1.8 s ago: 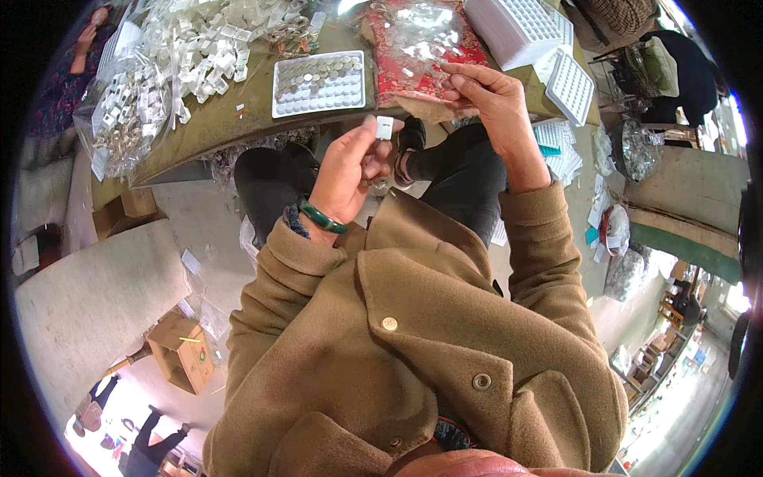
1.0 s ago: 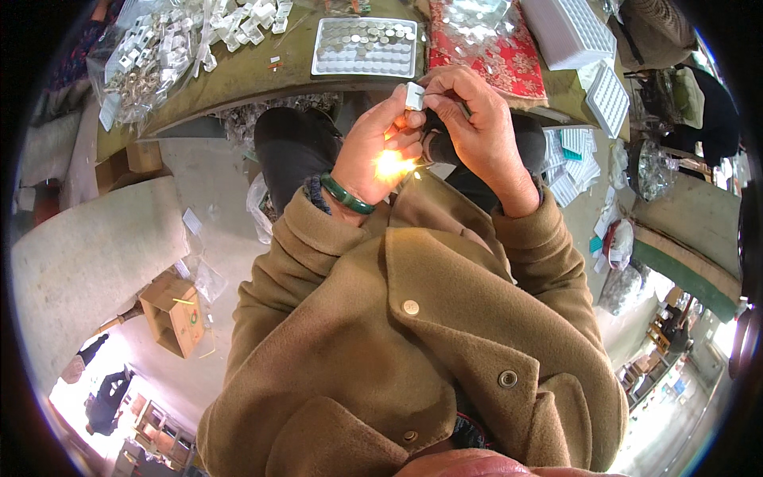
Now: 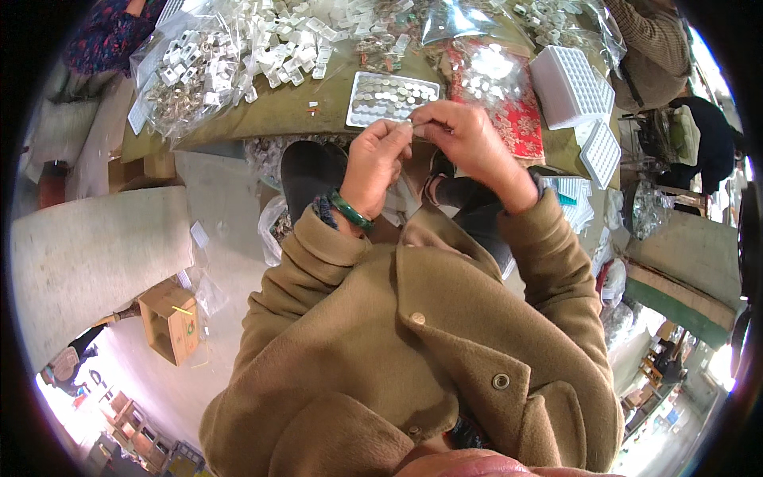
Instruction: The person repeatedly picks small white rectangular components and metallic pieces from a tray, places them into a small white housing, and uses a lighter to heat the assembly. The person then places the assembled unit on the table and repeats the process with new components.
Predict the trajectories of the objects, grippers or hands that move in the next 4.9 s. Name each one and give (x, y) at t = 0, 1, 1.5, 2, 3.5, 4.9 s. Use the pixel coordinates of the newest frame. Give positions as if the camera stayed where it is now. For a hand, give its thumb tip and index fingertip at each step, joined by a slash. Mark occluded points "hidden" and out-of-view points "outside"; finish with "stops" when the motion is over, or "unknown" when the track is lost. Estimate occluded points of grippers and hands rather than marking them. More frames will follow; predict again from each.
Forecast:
small white battery housing with LED wire: (408, 124) hidden hidden hidden hidden (314, 125)
green circuit board with coiled LED wire: hidden (430, 31) (404, 74) (425, 92) (401, 123) (391, 116)
left hand: (402, 126)/(409, 136) (371, 100)/(381, 97) (390, 80)/(394, 77) (395, 98)/(401, 109) (399, 131)/(396, 127) (313, 94)/(326, 83)
right hand: (421, 123)/(417, 115) (435, 30)/(429, 28) (415, 74)/(410, 67) (445, 83)/(430, 79) (409, 122)/(410, 115) (393, 113)/(395, 114)

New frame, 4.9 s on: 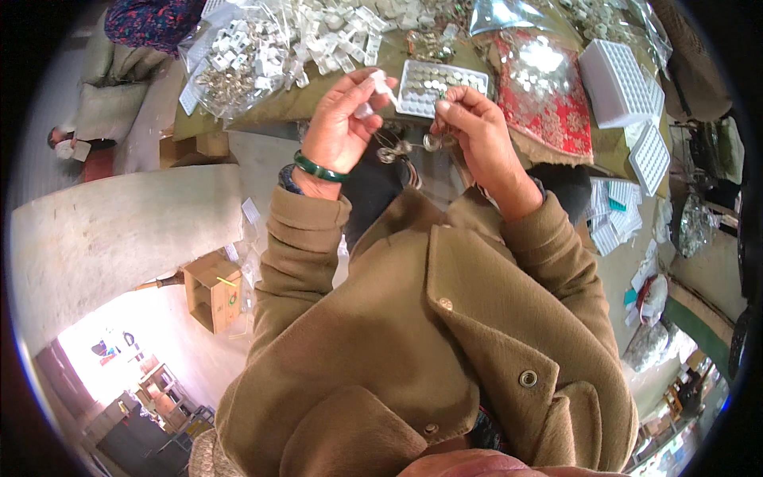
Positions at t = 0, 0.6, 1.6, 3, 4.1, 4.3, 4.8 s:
small white battery housing with LED wire: (364, 111) hidden hidden hidden (405, 163) (413, 168) (416, 164)
green circuit board with coiled LED wire: (439, 105) (442, 114) (439, 120) (434, 128) hidden hidden hidden
small white hinged plastic housing: (380, 83) (432, 111) (429, 108) (427, 117) (420, 122) (428, 124) (451, 144)
left hand: (362, 81)/(375, 70) (420, 124)/(424, 100) (420, 128)/(423, 109) (422, 122)/(428, 119) (406, 127)/(418, 123) (421, 134)/(430, 129) (449, 154)/(456, 149)
right hand: (440, 102)/(444, 103) (449, 117)/(446, 120) (446, 124)/(443, 126) (453, 135)/(450, 110) (446, 139)/(450, 122) (489, 109)/(489, 105) (473, 92)/(472, 84)

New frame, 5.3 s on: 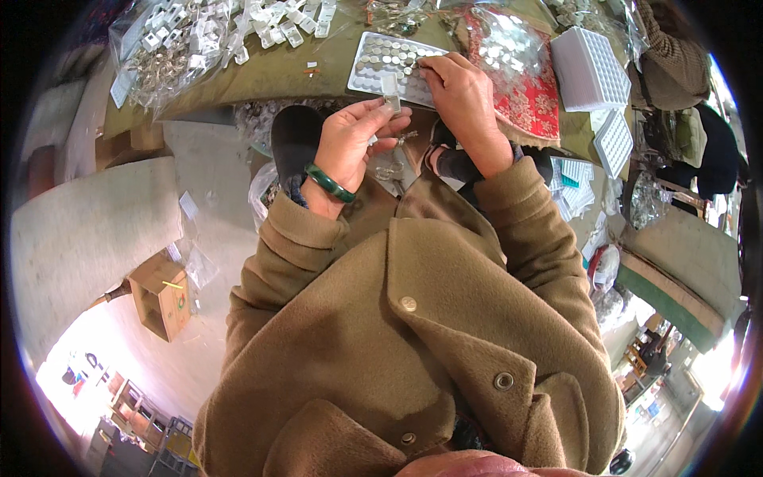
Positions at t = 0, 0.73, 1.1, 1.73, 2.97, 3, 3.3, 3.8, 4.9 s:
small white hinged plastic housing: (391, 95) (394, 105) (387, 103) (378, 91) (386, 92) (388, 92) (407, 93) (415, 116) (442, 137)
silver button cell battery: (418, 64) (397, 103) hidden hidden hidden hidden hidden hidden hidden
silver button cell battery: hidden hidden hidden (400, 75) (385, 101) (385, 101) hidden hidden hidden
left hand: (385, 105)/(395, 101) (390, 112)/(397, 102) (381, 112)/(388, 106) (374, 105)/(384, 101) (380, 109)/(388, 99) (379, 109)/(390, 100) (390, 112)/(404, 104) (393, 120)/(406, 117) (437, 141)/(450, 140)
right hand: (427, 71)/(425, 61) (409, 109)/(411, 98) (405, 107)/(399, 97) (405, 77)/(402, 68) (395, 87)/(394, 76) (396, 86)/(391, 79) (398, 95)/(389, 112) (419, 103)/(397, 107) (507, 121)/(506, 111)

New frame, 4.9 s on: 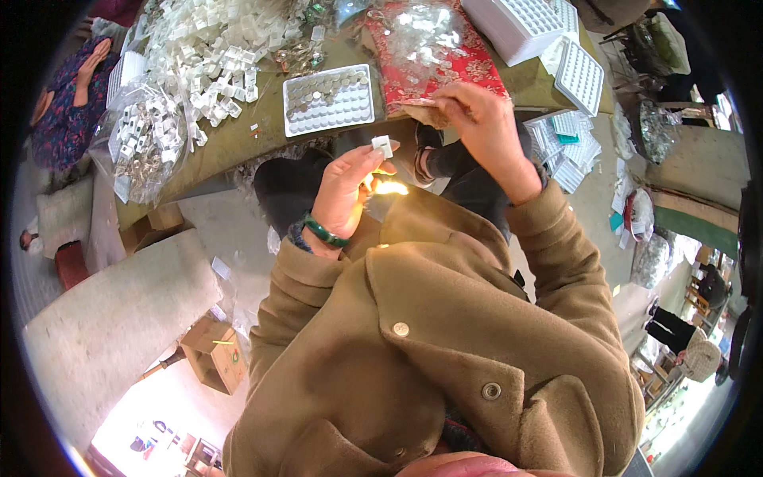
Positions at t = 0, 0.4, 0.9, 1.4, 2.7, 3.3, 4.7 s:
small white hinged plastic housing: (381, 147) (380, 146) (387, 149) (362, 133) (342, 138) (330, 130) (334, 127)
small clear plastic pull tab: hidden hidden (453, 89) (388, 114) (350, 133) (340, 125) hidden
left hand: (376, 153)/(394, 146) (374, 150)/(392, 148) (382, 154)/(400, 148) (342, 138)/(370, 131) (328, 141)/(342, 142) (313, 132)/(327, 138) (322, 126)/(330, 136)
right hand: (444, 105)/(439, 95) (435, 73)/(437, 64) (456, 89)/(457, 83) (402, 110)/(384, 101) (358, 129)/(352, 126) (349, 124)/(344, 123) (347, 122)/(346, 120)

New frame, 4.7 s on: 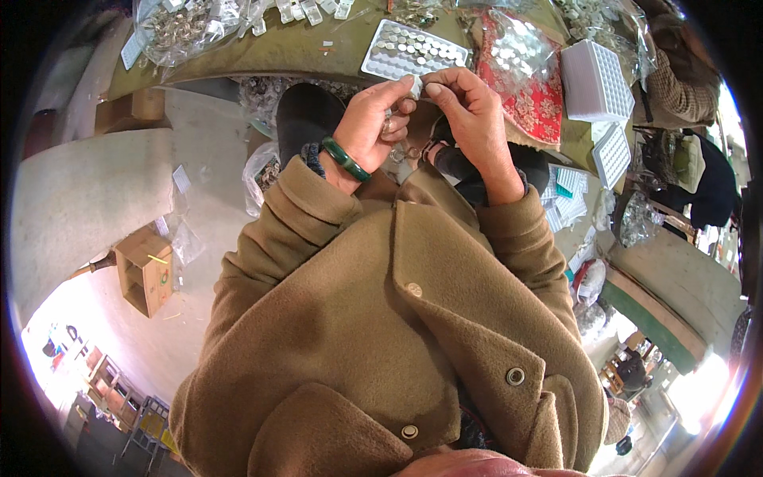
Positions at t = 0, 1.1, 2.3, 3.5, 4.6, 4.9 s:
small white hinged plastic housing: (416, 86) outside hidden hidden hidden hidden
green circuit board with coiled LED wire: hidden hidden (423, 10) (445, 83) (445, 70) (440, 75)
left hand: (407, 79)/(407, 92) outside (405, 19)/(410, 14) (441, 74)/(441, 73) (434, 79)/(432, 75) (423, 84)/(424, 77)
right hand: (431, 88)/(429, 86) (456, 69)/(451, 62) (435, 12)/(447, 13) (461, 67)/(443, 59) (449, 76)/(448, 75) (444, 77)/(449, 73)

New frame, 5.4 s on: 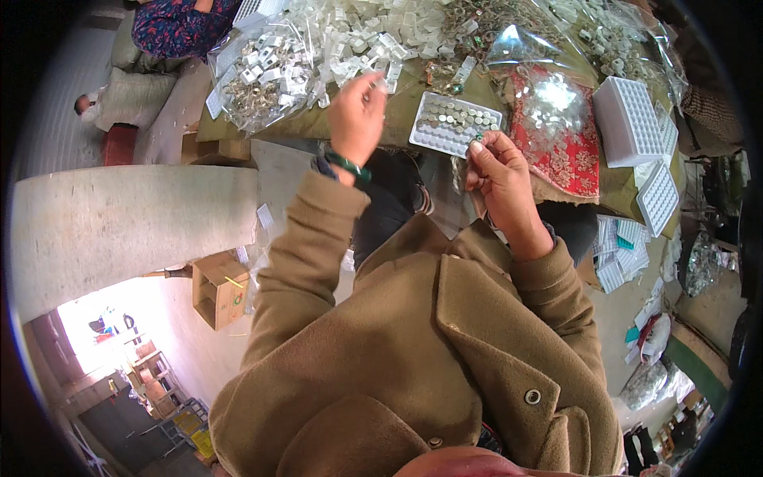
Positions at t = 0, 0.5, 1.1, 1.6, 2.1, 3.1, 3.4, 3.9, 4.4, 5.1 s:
green circuit board with coiled LED wire: (476, 141) (468, 143) (455, 141) (449, 154) (452, 152) (446, 150) (446, 150) (443, 147) (443, 150) (443, 162)
small white hinged plastic housing: hidden hidden (422, 144) (431, 155) (438, 147) (447, 136) (445, 136) (440, 135) (446, 134) (440, 149)
left hand: (384, 88)/(383, 75) (367, 75)/(364, 69) (405, 143)/(411, 142) (439, 165)/(444, 150) (437, 161)/(444, 144) (440, 159)/(440, 138) (435, 155)/(436, 135) (430, 153)/(433, 135) (434, 156)/(440, 139) (435, 156)/(438, 149)
right hand: (474, 145)/(477, 145) (464, 150)/(467, 151) (453, 152)/(454, 150) (450, 161)/(453, 160) (460, 159)/(455, 162) (448, 159)/(448, 161) (448, 161)/(450, 163) (448, 158)/(448, 158) (447, 158)/(448, 160) (449, 173)/(450, 162)

